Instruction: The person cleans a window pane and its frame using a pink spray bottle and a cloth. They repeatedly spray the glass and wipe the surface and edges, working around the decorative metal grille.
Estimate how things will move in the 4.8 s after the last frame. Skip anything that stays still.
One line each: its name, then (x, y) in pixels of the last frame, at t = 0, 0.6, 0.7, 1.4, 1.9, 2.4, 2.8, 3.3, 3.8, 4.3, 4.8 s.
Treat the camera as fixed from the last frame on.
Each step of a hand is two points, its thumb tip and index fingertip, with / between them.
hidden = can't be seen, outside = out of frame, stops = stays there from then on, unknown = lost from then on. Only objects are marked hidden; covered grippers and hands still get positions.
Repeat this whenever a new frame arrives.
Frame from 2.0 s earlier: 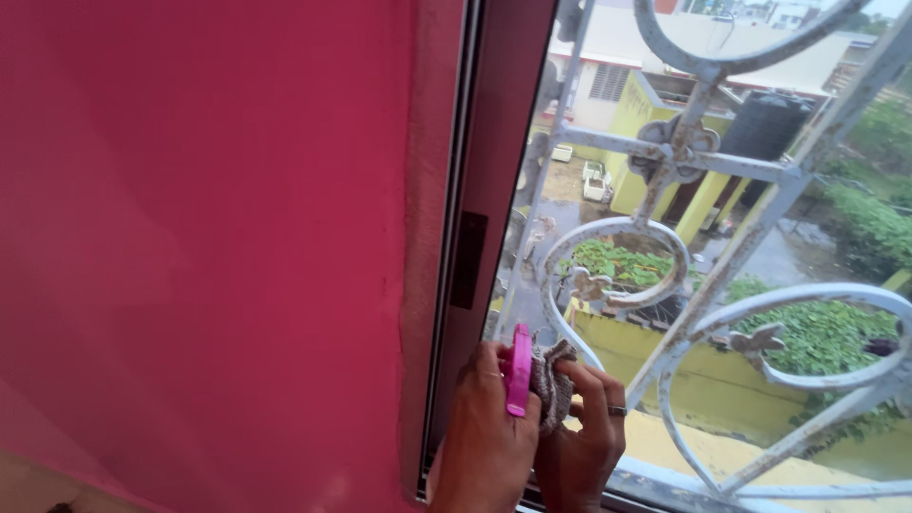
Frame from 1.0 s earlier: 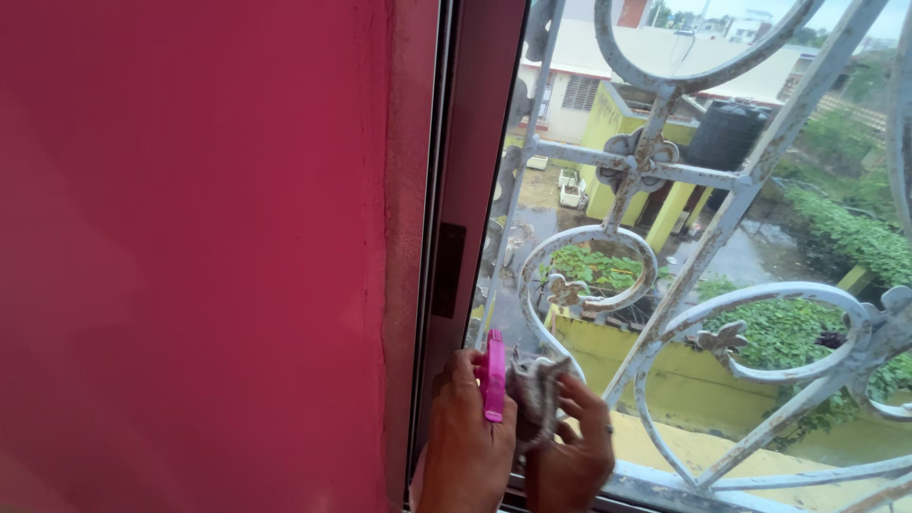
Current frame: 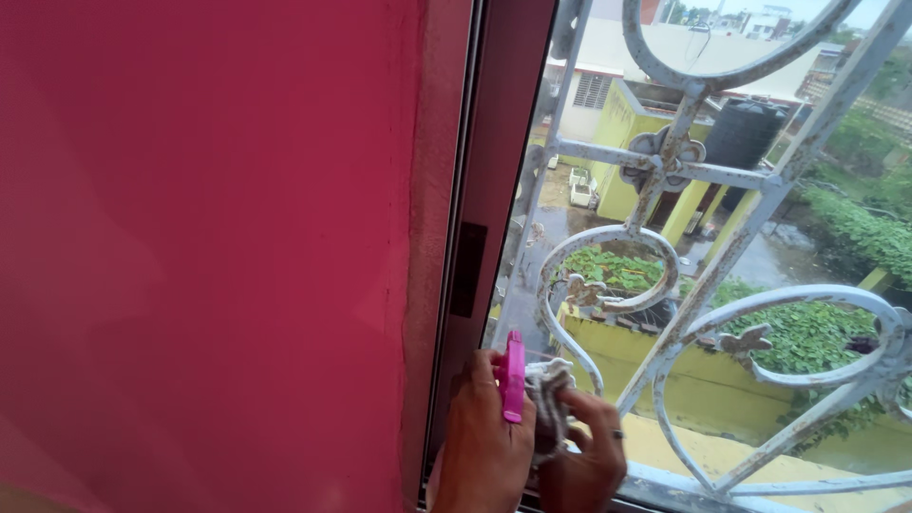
pink spray bottle: (512, 413) (514, 419) (514, 421) (498, 423) (501, 435) (500, 442) (504, 437) (498, 430) (502, 431) (500, 435) (497, 437)
grey-brown knitted cloth: (549, 403) (621, 432) (614, 429) (535, 393) (628, 423) (545, 414) (646, 424) (536, 404) (596, 429) (568, 432) (542, 424)
left hand: (523, 390)/(500, 355) (527, 397)/(507, 364) (525, 398)/(508, 366) (512, 404)/(495, 374) (515, 411)/(499, 377) (517, 420)/(503, 389) (521, 416)/(505, 383) (513, 414)/(496, 379) stops
right hand: (536, 410)/(564, 393) (670, 434)/(660, 404) (661, 430)/(650, 400) (523, 409)/(552, 371) (611, 414)/(663, 407) (538, 433)/(563, 400) (639, 418)/(691, 414) (529, 418)/(551, 385) (579, 421)/(627, 418) (563, 429)/(598, 415) (540, 430)/(574, 410)

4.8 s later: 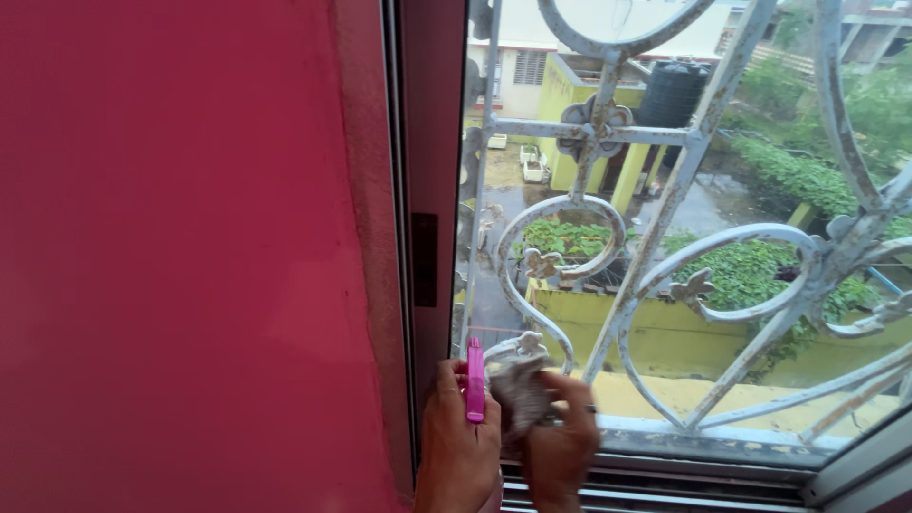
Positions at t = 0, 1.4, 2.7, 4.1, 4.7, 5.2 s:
pink spray bottle: (476, 415) (475, 410) (476, 416) (476, 430) (474, 430) (466, 432)
grey-brown knitted cloth: (519, 395) (534, 410) (589, 417) (501, 429) (586, 433) (496, 436)
left hand: (487, 391)/(468, 361) (488, 390)/(467, 361) (487, 396)/(470, 366) (481, 415)/(468, 382) (481, 409)/(469, 379) (471, 413)/(459, 382)
right hand: (518, 400)/(546, 376) (535, 408)/(561, 381) (573, 405)/(614, 399) (484, 421)/(497, 410) (572, 427)/(604, 425) (472, 427)/(487, 426)

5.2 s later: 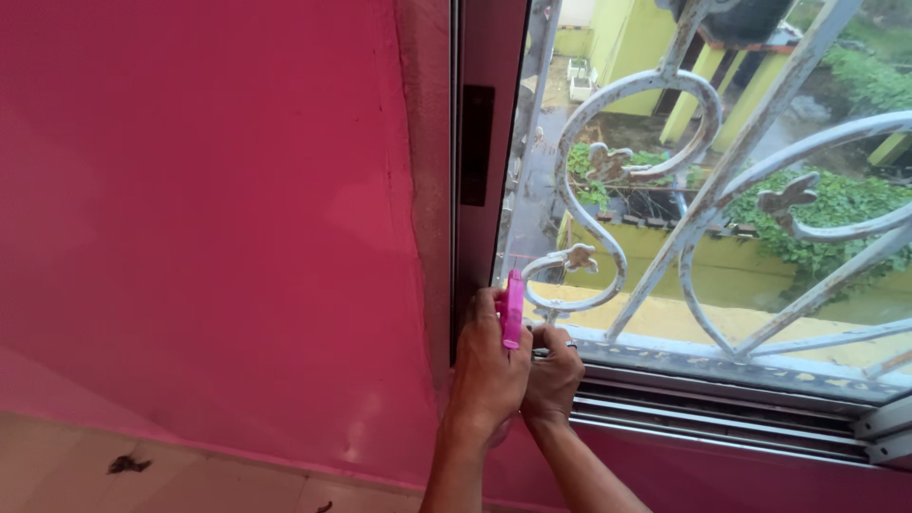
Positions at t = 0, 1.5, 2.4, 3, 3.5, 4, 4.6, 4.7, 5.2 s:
pink spray bottle: (510, 341) (611, 354) (637, 349) (632, 344) (622, 343) (635, 345) (630, 346) stops
grey-brown knitted cloth: (537, 349) (695, 347) (667, 352) (731, 366) (668, 377) (686, 373) (703, 365) (658, 337) (790, 321)
left hand: (517, 322)/(505, 291) (631, 346)/(613, 333) (658, 336)/(644, 307) (653, 328)/(639, 305) (645, 326)/(633, 300) (655, 326)/(642, 298) (651, 327)/(636, 299) (653, 320)/(637, 295) (650, 319)/(635, 297)
right hand: (513, 339)/(529, 339) (669, 338)/(739, 336) (646, 348)/(682, 335) (774, 370)/(758, 346) (685, 374)/(699, 358) (719, 363)/(719, 349) (763, 370)/(747, 346) (643, 339)/(669, 328) (759, 319)/(831, 302)

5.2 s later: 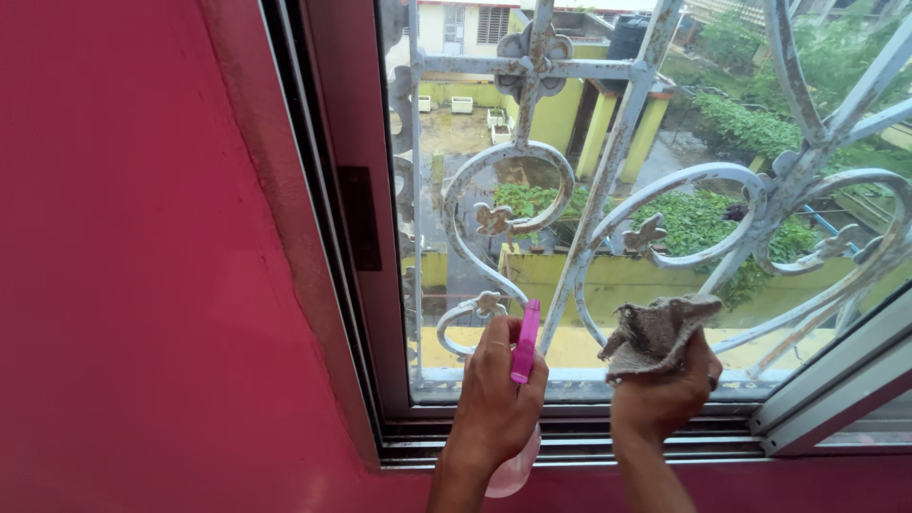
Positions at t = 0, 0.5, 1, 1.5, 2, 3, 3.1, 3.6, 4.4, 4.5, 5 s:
pink spray bottle: (520, 376) (520, 371) (517, 355) (514, 353) (511, 348) (522, 343) (520, 342) (512, 340) (506, 334) (508, 335) (501, 325)
grey-brown knitted cloth: (657, 335) (576, 341) (570, 320) (687, 304) (581, 319) (675, 279) (608, 285) (687, 270) (696, 260) (671, 265) (623, 273)
left hand: (536, 352)/(523, 334) (539, 346)/(524, 327) (530, 328)/(517, 307) (529, 327)/(514, 302) (529, 322)/(514, 303) (531, 318)/(516, 293) (532, 315)/(515, 291) (523, 313)/(504, 286) (523, 305)/(509, 288) (524, 305)/(509, 286) (520, 293)/(507, 281)
right hand: (634, 337)/(683, 314) (567, 351)/(604, 314) (571, 322)/(601, 298) (675, 295)/(718, 279) (568, 323)/(604, 289) (651, 279)/(700, 258) (588, 291)/(638, 264) (676, 262)/(717, 248) (696, 258)/(737, 240) (666, 259)/(713, 244) (617, 273)/(662, 243)

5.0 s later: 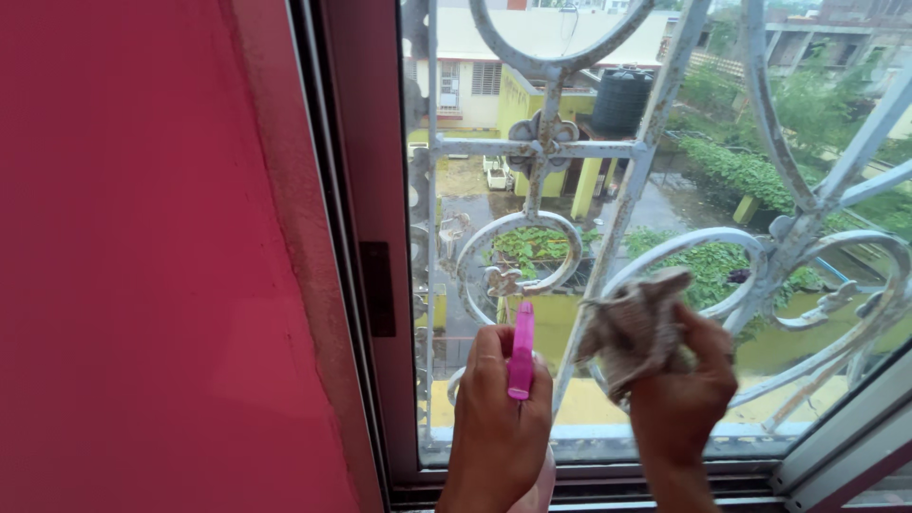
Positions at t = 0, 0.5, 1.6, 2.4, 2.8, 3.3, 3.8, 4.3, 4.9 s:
pink spray bottle: (519, 390) (522, 341) (517, 296) (537, 293) (549, 263) (554, 268) (535, 256) (527, 241) (526, 226)
grey-brown knitted cloth: (634, 331) (564, 313) (679, 253) (745, 238) (634, 250) (593, 252) (732, 180) (786, 115) (750, 107)
left hand: (536, 357)/(522, 344) (547, 309)/(524, 297) (541, 261)/(511, 246) (562, 240)/(534, 220) (572, 207)/(548, 198) (575, 214)/(549, 196) (552, 203)/(526, 184) (543, 195)/(514, 177) (543, 184)/(519, 174)
right hand: (628, 331)/(671, 301) (567, 331)/(587, 288) (669, 272)/(711, 216) (721, 232)/(794, 217) (630, 262)/(665, 227) (589, 272)/(619, 237) (702, 199)/(761, 168) (749, 132)/(817, 96) (722, 124)/(783, 74)

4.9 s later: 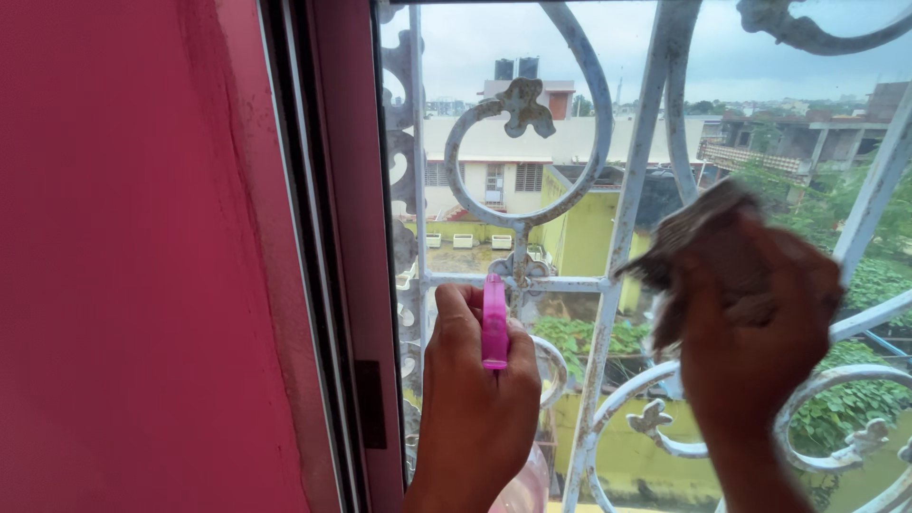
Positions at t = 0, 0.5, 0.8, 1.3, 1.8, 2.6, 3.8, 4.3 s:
pink spray bottle: (494, 361) (490, 366) (528, 374) (579, 362) (555, 353) (491, 336) (500, 326) (502, 316)
grey-brown knitted cloth: (701, 256) (607, 297) (695, 257) (706, 255) (708, 261) (702, 252) (709, 244) (567, 297)
left hand: (508, 325)/(490, 314) (511, 339)/(494, 319) (552, 346)/(542, 334) (605, 336)/(582, 318) (580, 327)/(564, 315) (520, 303)/(502, 285) (531, 300)/(514, 287) (531, 287)/(517, 274)
right hand: (680, 268)/(723, 233) (609, 310)/(639, 260) (678, 253)/(735, 211) (689, 255)/(745, 220) (689, 259)/(741, 236) (682, 261)/(734, 238) (706, 248)/(749, 216) (575, 321)/(582, 273)

